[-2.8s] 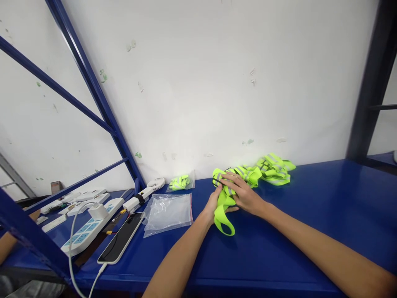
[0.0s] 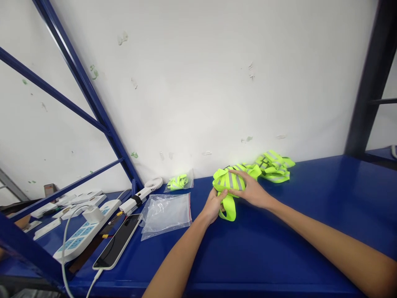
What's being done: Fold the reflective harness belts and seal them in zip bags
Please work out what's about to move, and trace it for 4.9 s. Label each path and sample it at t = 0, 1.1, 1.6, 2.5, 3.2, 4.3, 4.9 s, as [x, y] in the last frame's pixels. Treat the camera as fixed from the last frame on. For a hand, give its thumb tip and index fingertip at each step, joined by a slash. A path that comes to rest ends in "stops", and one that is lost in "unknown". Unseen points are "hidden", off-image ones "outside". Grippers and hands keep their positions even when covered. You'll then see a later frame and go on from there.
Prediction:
neon yellow reflective harness belt: [228, 185] [226, 189] [228, 196] [229, 199] [228, 200] [232, 200] [232, 198]
left hand: [229, 189]/[227, 184] [228, 190]/[225, 183] [223, 188]/[224, 186] [215, 185]/[221, 184] [201, 230]/[214, 224] [231, 269]/[251, 241] [189, 227]/[188, 190]
right hand: [230, 189]/[228, 170] [237, 195]/[225, 178] [225, 197]/[223, 186] [224, 197]/[226, 188] [225, 190]/[229, 187] [229, 188]/[235, 188] [228, 187]/[234, 188]

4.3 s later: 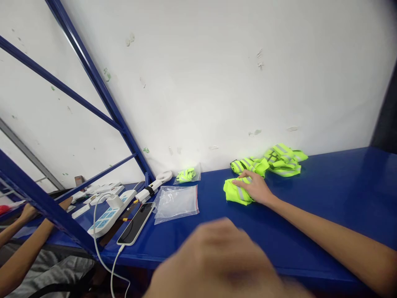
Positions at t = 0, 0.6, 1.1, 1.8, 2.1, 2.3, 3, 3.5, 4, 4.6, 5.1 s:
neon yellow reflective harness belt: [237, 191] [237, 190] [238, 184] [236, 189] [237, 189] [237, 190] [238, 188] [237, 187] [235, 188] [237, 199] [220, 209]
clear zip bag: [177, 202] [180, 198] [204, 183] [205, 190] [206, 191] [207, 192] [208, 191] [210, 190] [213, 194] [221, 198] [226, 204]
left hand: [227, 244]/[247, 224] [196, 214]/[195, 182] [229, 197]/[225, 170] [239, 205]/[230, 175] [241, 207]/[231, 175] [243, 207]/[232, 176] [246, 205]/[234, 172] [245, 206]/[232, 172] [243, 204]/[232, 174] [253, 216]/[245, 184] [245, 180]/[246, 171]
right hand: [234, 180]/[240, 180] [233, 179]/[239, 180] [237, 172]/[242, 174] [232, 176]/[238, 178] [232, 178]/[237, 178] [233, 178]/[237, 178] [236, 176]/[233, 165] [235, 174]/[232, 177] [233, 176]/[233, 180] [237, 198]/[239, 190] [233, 194]/[231, 196]

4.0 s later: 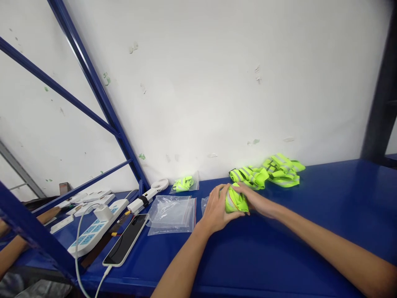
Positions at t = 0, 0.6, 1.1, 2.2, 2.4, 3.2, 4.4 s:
neon yellow reflective harness belt: [236, 200] [239, 212] [221, 223] stops
clear zip bag: [214, 207] [222, 212] [228, 219] [227, 217] [227, 217] [227, 218] [224, 217]
left hand: [245, 218]/[232, 185] [257, 232]/[247, 197] [248, 192]/[248, 182] [228, 188]/[233, 193] [227, 189]/[232, 194] [228, 189]/[228, 193] [228, 196]/[230, 197]
right hand: [234, 187]/[234, 192] [239, 211]/[241, 202] [235, 207]/[232, 209] [234, 196]/[235, 196] [235, 191]/[235, 197] [235, 203]/[240, 210] [233, 200]/[239, 209]

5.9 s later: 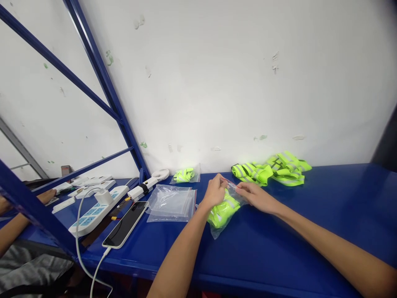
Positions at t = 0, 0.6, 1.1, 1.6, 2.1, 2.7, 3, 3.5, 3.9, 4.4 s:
neon yellow reflective harness belt: [223, 210] [227, 206] [225, 181] [211, 173] stops
neon yellow reflective harness belt: [252, 173] [252, 173] [252, 173] [252, 173] [247, 174] [276, 216] [272, 239] [264, 234] [269, 236] [259, 234]
clear zip bag: [225, 207] [228, 204] [227, 180] [214, 172] stops
left hand: [225, 183]/[227, 184] [226, 174]/[228, 182] [204, 164]/[209, 159] [224, 189]/[225, 181] [229, 191]/[228, 178] [249, 210]/[255, 195] [236, 189]/[241, 190] [223, 181]/[227, 182] [228, 191]/[228, 177] [226, 181]/[234, 188]
right hand: [235, 188]/[239, 196] [237, 183]/[236, 189] [238, 175]/[236, 176] [238, 168]/[238, 165] [250, 174]/[245, 169] [276, 208]/[264, 204] [269, 197]/[253, 174] [247, 170]/[241, 167] [246, 181]/[243, 184] [248, 189]/[237, 188]

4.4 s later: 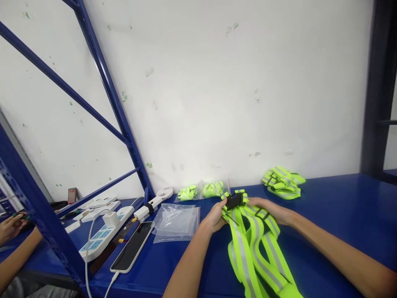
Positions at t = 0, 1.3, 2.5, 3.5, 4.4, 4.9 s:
neon yellow reflective harness belt: [256, 244] [249, 244] [242, 244] [250, 245] [241, 231] [239, 226]
left hand: [228, 197]/[236, 203] [236, 203]/[235, 196] [222, 192]/[237, 192] [228, 198]/[230, 192] [235, 205]/[230, 194] [230, 205]/[228, 198]
right hand: [247, 204]/[238, 204] [243, 202]/[243, 184] [242, 201]/[241, 192] [246, 202]/[243, 192] [244, 202]/[238, 196] [240, 204]/[237, 199]

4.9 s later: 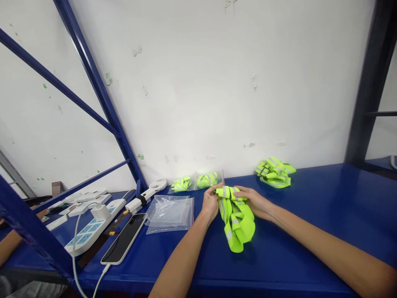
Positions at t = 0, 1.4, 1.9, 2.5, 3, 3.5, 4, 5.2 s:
neon yellow reflective harness belt: [234, 215] [236, 200] [233, 196] [233, 192] [238, 187] [236, 201] [232, 201] [237, 203]
left hand: [225, 196]/[222, 189] [229, 190]/[223, 181] [229, 192]/[217, 181] [235, 197]/[233, 192] [240, 204]/[223, 182] [236, 205]/[228, 191] [233, 199]/[224, 195] [231, 190]/[229, 187]
right hand: [234, 194]/[231, 189] [243, 185]/[236, 181] [236, 196]/[233, 180] [240, 196]/[230, 187] [245, 193]/[237, 180] [247, 206]/[231, 187] [235, 196]/[228, 182] [232, 200]/[227, 192]

